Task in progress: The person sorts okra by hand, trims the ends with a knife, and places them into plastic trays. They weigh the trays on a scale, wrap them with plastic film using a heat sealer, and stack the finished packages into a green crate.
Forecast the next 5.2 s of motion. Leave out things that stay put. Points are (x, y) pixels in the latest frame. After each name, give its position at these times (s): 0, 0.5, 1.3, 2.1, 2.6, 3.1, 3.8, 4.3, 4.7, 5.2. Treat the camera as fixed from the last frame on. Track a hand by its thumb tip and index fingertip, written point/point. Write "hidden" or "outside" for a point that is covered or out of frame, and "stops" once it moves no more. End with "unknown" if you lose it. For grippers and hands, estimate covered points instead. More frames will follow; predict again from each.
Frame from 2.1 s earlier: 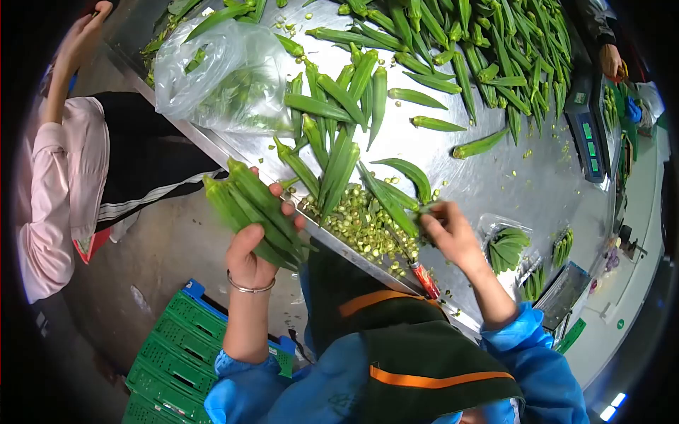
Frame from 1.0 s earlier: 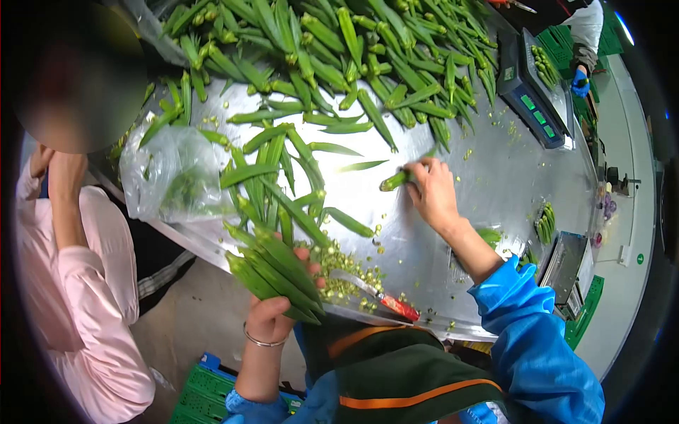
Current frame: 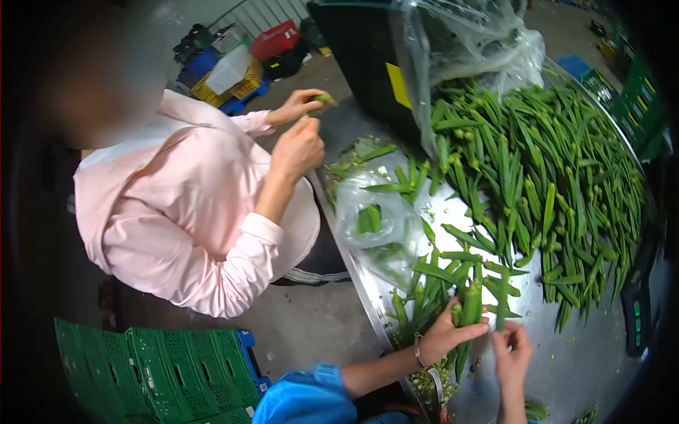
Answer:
curved knife with red handle: (441, 405) (441, 405) (511, 414) (458, 302) (458, 272) (465, 282) (515, 325) (517, 372) (480, 370) (485, 391)
bunch of okra pods: (467, 316) (448, 332) (416, 374) (411, 388) (381, 307) (395, 293) (415, 330) (452, 352) (454, 363) (460, 386)
left hand: (481, 325)/(480, 301) (453, 332)/(468, 319) (423, 397)/(440, 362) (414, 412)/(430, 381) (399, 327)/(387, 282) (414, 309)/(410, 286) (428, 353)/(434, 319) (457, 378)/(461, 335) (456, 391)/(468, 353) (451, 404)/(478, 369)
right hand: (494, 337)/(500, 328) outside outside (483, 340)/(482, 313) (496, 304)/(484, 278) (502, 316)/(489, 293) (519, 367)/(532, 344) (508, 390)/(528, 368) (500, 387)/(504, 367) (504, 406)/(506, 385)

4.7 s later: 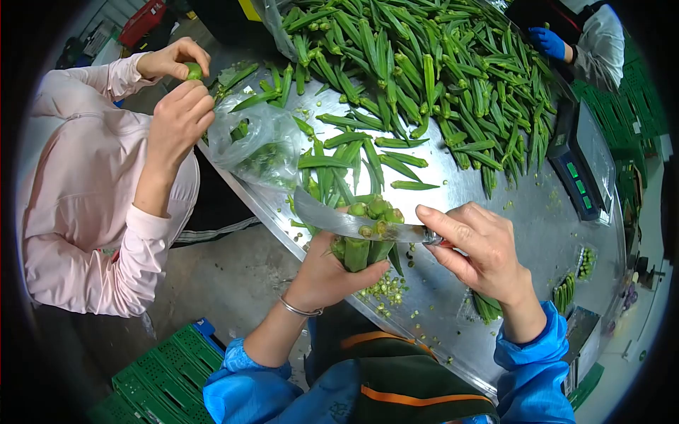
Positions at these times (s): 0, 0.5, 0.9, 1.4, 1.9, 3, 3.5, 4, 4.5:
curved knife with red handle: (401, 232) (425, 257) (474, 206) (482, 200) (482, 201) (516, 326) (530, 317) (501, 342) (495, 326)
bunch of okra pods: (366, 235) (388, 261) (383, 255) (387, 251) (408, 243) (512, 307) (507, 304) (471, 334) (445, 346)
left hand: (388, 270)/(378, 218) (390, 288)/(397, 230) (383, 281)/(388, 229) (382, 273)/(384, 224) (401, 270)/(403, 220) (497, 315)/(514, 300) (508, 319)/(509, 303) (471, 343)/(477, 326) (444, 357)/(452, 334)
right hand: (437, 245)/(424, 210) (457, 269)/(442, 237) (477, 224)/(473, 191) (488, 222)/(489, 187) (460, 231)/(460, 206) (499, 331)/(501, 324) (514, 325)/(523, 314) (494, 346)/(510, 327) (478, 338)/(487, 315)

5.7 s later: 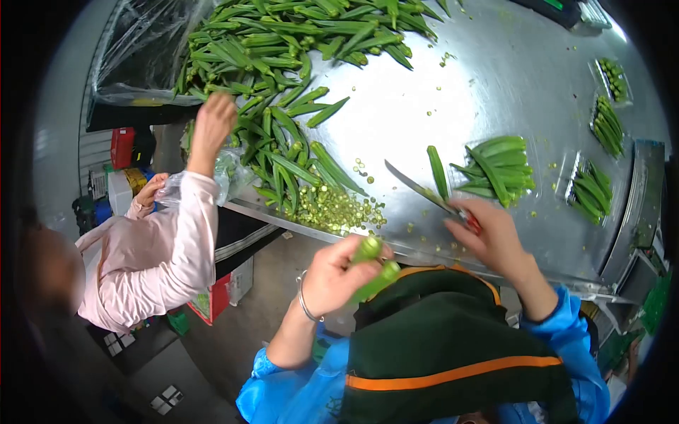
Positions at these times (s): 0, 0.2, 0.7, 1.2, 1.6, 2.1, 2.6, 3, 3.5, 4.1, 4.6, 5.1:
curved knife with red handle: (440, 201) (549, 191) (520, 199) (527, 188) (415, 213) (413, 223) (428, 232) stops
bunch of okra pods: (372, 268) (362, 234) (413, 218) (464, 235) (383, 233) (296, 203) (437, 185) (411, 186) (452, 188) (404, 141) (363, 208) (329, 190)
small okra pod: (437, 173) (437, 173) (437, 173) (437, 173) (437, 173) (437, 173) (436, 185) (434, 195) hidden hidden hidden hidden
dark green okra pod: (489, 176) (489, 176) (489, 176) (489, 176) (489, 176) (489, 176) (467, 188) (511, 206) hidden hidden hidden hidden
green okra pod: hidden hidden hidden hidden hidden hidden hidden hidden hidden hidden (313, 49) (203, 129)
left hand: (386, 271)/(384, 247) (368, 238)/(375, 208) (445, 239)/(434, 202) (469, 245)/(476, 206) (391, 233)/(380, 213) (305, 191)/(304, 181) (418, 185)/(441, 169) (409, 194)/(410, 178) (472, 200)/(463, 180) (433, 146)/(415, 133) (384, 208)/(379, 202) (340, 187)/(333, 177)
right hand: (454, 224)/(452, 198) (527, 197)/(526, 197) (513, 203)/(522, 196) (491, 238)/(501, 199) (433, 228)/(422, 190) (421, 240)/(421, 225) (488, 203)/(492, 193) (505, 218)/(508, 215) (548, 189)/(555, 174) (543, 172)/(551, 159) (318, 49)/(318, 56) (210, 150)/(217, 146)

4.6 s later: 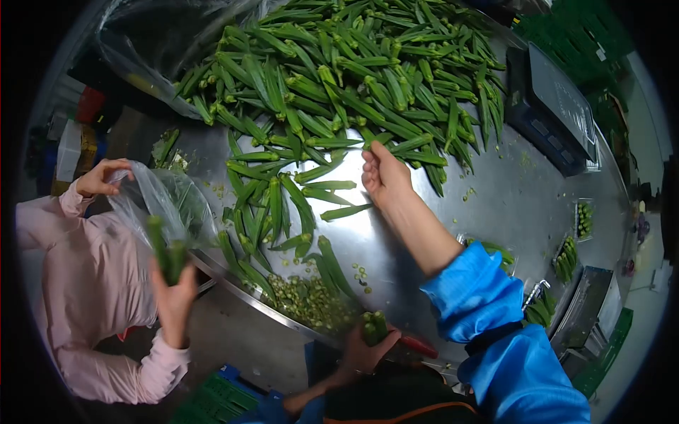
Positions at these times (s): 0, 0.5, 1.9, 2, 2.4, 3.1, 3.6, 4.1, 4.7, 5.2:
bunch of okra pods: (373, 328) (341, 304) (282, 263) (273, 258) (284, 273) (289, 274) (276, 267) (293, 272) (321, 289) (315, 287)
green okra pod: (369, 141) (210, 181) hidden hidden hidden hidden hidden hidden hidden hidden
large long okra pod: hidden hidden (290, 152) (289, 159) (270, 205) (270, 205) hidden hidden hidden hidden
tapered okra pod: hidden hidden hidden hidden hidden (327, 157) (318, 242) (323, 258) stops
left hand: (397, 332)/(389, 324) (360, 308)/(348, 291) (306, 272)/(302, 265) (298, 264)/(293, 257) (305, 279)/(299, 270) (312, 282)/(307, 275) (301, 266)/(294, 258) (318, 277)/(311, 270) (344, 299)/(338, 291) (340, 295)/(333, 287)
right hand: (374, 143)/(371, 151) (214, 216)/(222, 212) (358, 163)/(351, 161) (364, 171)/(354, 167) (333, 218)/(333, 205) (322, 179)/(307, 176) (325, 264)/(326, 258) (418, 156)/(408, 140) (382, 160)/(390, 137) (379, 149)/(383, 137)

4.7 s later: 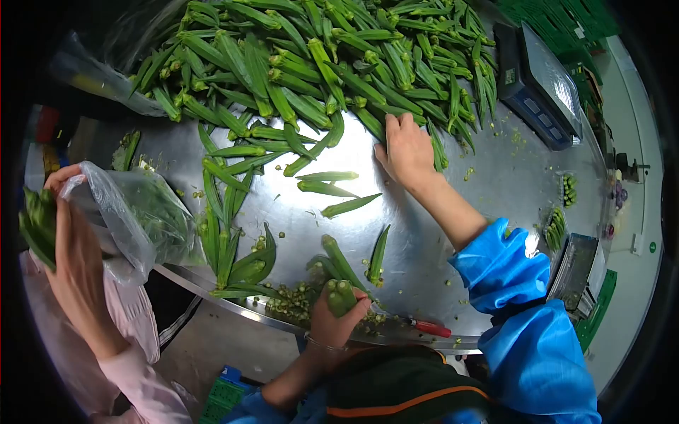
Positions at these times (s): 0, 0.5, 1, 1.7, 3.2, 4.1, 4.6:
bunch of okra pods: (339, 297) (337, 298) (308, 297) (309, 282) (352, 338) (297, 276) (318, 301)
thin pointed okra pod: (350, 206) (350, 206) (353, 227) (358, 218) stops
thick okra pod: hidden hidden hidden hidden (371, 272) (326, 243) (328, 292)
left hand: (367, 303)/(358, 296) (366, 302)/(356, 295) (336, 300)/(324, 290) (331, 276)/(323, 267) (349, 311)/(350, 315) (305, 261)/(290, 230) (321, 297)/(316, 267)
right hand: (385, 145)/(393, 119) (382, 133)/(385, 120) (333, 195)/(329, 184) (385, 160)/(394, 139) (385, 279)/(376, 276) (376, 240)/(375, 214) (368, 101)/(377, 87)

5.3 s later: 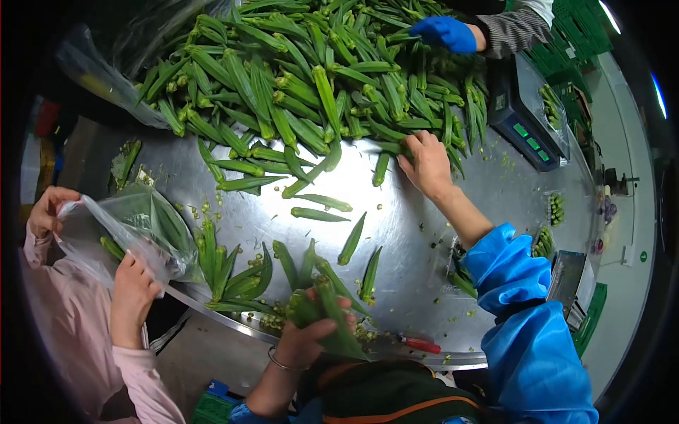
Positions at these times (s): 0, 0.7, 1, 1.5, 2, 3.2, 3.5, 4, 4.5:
bunch of okra pods: (324, 318) (340, 307) (336, 305) (341, 309) (328, 288) (340, 285) (341, 288) (351, 298) (339, 311)
pair of okra pods: hidden hidden hidden hidden hidden hidden hidden (422, 163) (407, 176)
left hand: (329, 324)/(324, 286) (345, 300)/(349, 276) (350, 321)/(345, 286) (351, 321)/(349, 279) (327, 295)/(335, 252) (323, 294)/(335, 240) (333, 309)/(334, 234) (351, 320)/(352, 253) (338, 340)/(345, 271)
right hand: (408, 158)/(408, 141) (393, 278)/(370, 266) (400, 158)/(400, 144) (397, 161)/(399, 152) (423, 149)/(417, 128) (403, 285)/(396, 262) (421, 149)/(429, 131) (430, 166)/(427, 168) (408, 175)/(399, 169)

